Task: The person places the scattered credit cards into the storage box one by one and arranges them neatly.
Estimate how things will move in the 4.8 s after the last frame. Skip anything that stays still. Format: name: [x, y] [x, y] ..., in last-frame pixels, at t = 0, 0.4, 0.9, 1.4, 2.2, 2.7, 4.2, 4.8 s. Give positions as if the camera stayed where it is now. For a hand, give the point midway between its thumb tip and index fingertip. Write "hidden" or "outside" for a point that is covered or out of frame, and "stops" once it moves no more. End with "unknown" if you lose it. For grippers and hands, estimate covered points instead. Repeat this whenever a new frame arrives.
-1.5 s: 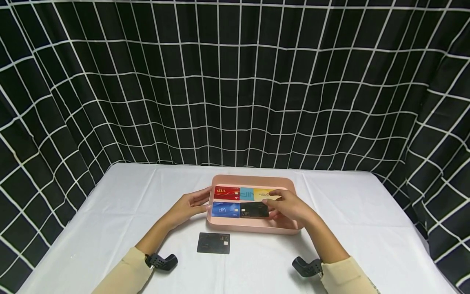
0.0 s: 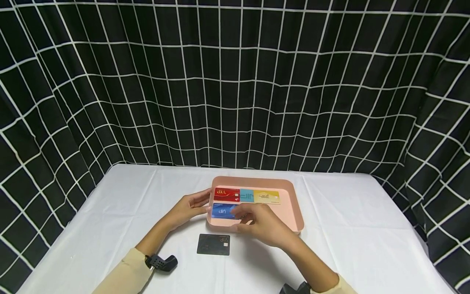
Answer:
dark gray credit card: [214, 244] [214, 244] [214, 244] [213, 245] [216, 250] [215, 251] [225, 245] [253, 222]
right hand: [243, 215] [233, 228] [230, 235] [229, 243] [235, 244] [233, 241] [243, 230] [267, 209]

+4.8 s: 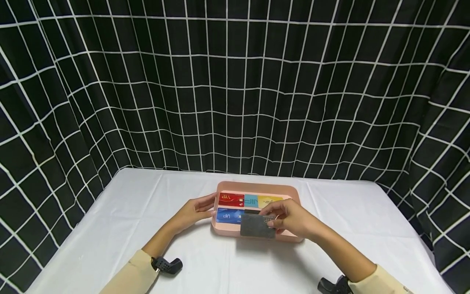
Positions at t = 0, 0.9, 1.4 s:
dark gray credit card: [258, 226] [275, 215] [273, 215]
right hand: [271, 214] [286, 205] [285, 205]

